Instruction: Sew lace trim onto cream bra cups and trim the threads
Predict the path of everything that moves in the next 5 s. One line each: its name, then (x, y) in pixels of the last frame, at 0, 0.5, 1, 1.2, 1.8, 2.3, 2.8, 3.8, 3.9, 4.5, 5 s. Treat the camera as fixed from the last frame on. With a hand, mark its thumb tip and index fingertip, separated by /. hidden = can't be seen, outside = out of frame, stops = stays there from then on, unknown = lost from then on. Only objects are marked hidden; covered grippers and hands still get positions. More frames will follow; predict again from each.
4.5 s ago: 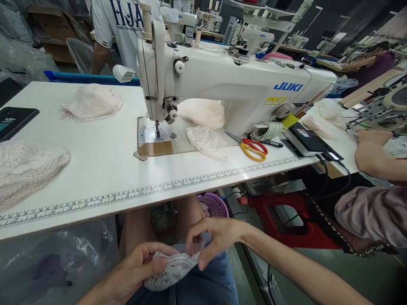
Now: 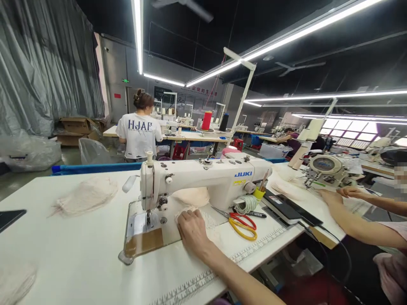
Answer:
cream lace bra cup: (198, 221) outside outside outside outside outside outside outside outside outside outside
right hand: (178, 225)/(179, 226) outside outside outside outside outside outside outside outside outside outside

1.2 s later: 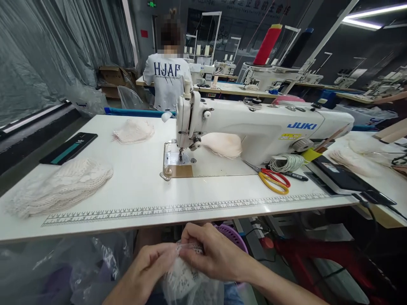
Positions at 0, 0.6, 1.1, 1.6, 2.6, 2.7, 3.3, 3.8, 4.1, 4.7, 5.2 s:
cream lace bra cup: (186, 278) (154, 263) (168, 288) (173, 291) outside outside outside outside outside outside outside
left hand: (178, 252)/(185, 250) (147, 251)/(150, 268) (165, 277)/(171, 284) (170, 284)/(168, 304) outside outside outside outside outside (185, 302)/outside outside
right hand: (186, 253)/(186, 252) (156, 244)/(161, 249) (183, 298)/(177, 268) (181, 304)/(181, 289) (188, 299)/outside (191, 298)/(188, 304) outside/(193, 304) outside outside outside outside

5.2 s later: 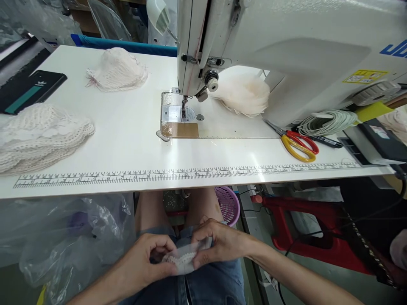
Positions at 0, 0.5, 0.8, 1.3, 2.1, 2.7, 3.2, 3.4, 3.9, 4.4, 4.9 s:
cream lace bra cup: (185, 258) (183, 254) (183, 252) (183, 254) (180, 256) (188, 250) (190, 237) (190, 239) (190, 244) (186, 246) (177, 240)
left hand: (179, 266)/(177, 262) (177, 268)/(177, 247) (185, 258)/(181, 259) (183, 260)/(176, 264) (176, 260)/(169, 269) (186, 254)/(180, 258) (189, 243)/(185, 244) (191, 239)/(187, 244) (192, 239)/(189, 250) (187, 257)/(190, 233) (184, 236)/(178, 242)
right hand: (193, 271)/(192, 263) (192, 261)/(196, 259) (187, 261)/(193, 258) (191, 261)/(192, 257) (198, 270)/(197, 258) (196, 263)/(198, 254) (196, 254)/(204, 247) (197, 252)/(204, 246) (192, 253)/(196, 245) (190, 234)/(183, 243) (191, 228)/(184, 216)

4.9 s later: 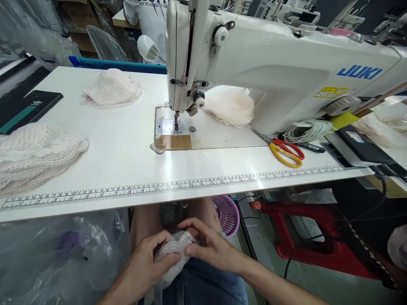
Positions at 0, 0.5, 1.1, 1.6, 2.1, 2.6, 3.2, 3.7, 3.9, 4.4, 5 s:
cream lace bra cup: (173, 257) (179, 256) (182, 258) (177, 268) (173, 272) (176, 264) (180, 267) (181, 271) (182, 276) (188, 270) (192, 267)
left hand: (180, 252)/(174, 258) (168, 250)/(173, 251) (179, 266)/(177, 276) (164, 279)/(171, 284) (162, 279)/(169, 280) (172, 274)/(162, 284) (176, 270)/(154, 277) (184, 268)/(162, 273) (188, 273)/(170, 276) (192, 269)/(177, 278) (190, 273)/(179, 276)
right hand: (187, 242)/(180, 229) (186, 249)/(186, 248) (188, 253)/(187, 251) (187, 263)/(187, 257) (185, 261)/(186, 256) (180, 270)/(182, 261) (179, 275)/(181, 266) (181, 277)/(185, 267) (186, 275)/(187, 268) (190, 267)/(188, 264) (193, 258)/(192, 264)

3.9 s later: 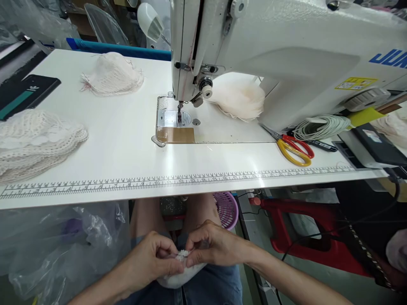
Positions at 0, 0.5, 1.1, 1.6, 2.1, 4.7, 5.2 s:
cream lace bra cup: (181, 269) (187, 263) (191, 261) (188, 261) (183, 266) (196, 244) (178, 263)
red and yellow scissors: (291, 147) (291, 147) (291, 147) (291, 147) (291, 147) (286, 157) (228, 255)
left hand: (187, 266)/(169, 268) (191, 263)/(176, 270) (189, 266)/(178, 268) (183, 273)/(182, 273) (175, 277)/(182, 275) (199, 243)/(187, 245) (188, 261)/(185, 262)
right hand: (185, 269)/(186, 262) (190, 261)/(187, 257) (192, 253)/(191, 257) (191, 263)/(193, 259) (188, 265)/(192, 260) (288, 163)/(285, 153) (232, 266)/(224, 246)

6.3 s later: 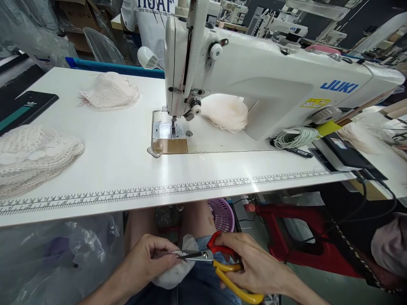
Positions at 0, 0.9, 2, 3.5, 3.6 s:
red and yellow scissors: (219, 263) (217, 261) (216, 260) (254, 162) (254, 162)
left hand: (185, 258)/(185, 263) (187, 258)/(183, 266) (187, 256)/(182, 266) (183, 256)/(181, 267) (180, 272)/(175, 269)
right hand: (221, 278)/(215, 253) (222, 277)/(214, 256) (216, 276)/(214, 256) (172, 269)/(182, 255) (173, 266)/(185, 256)

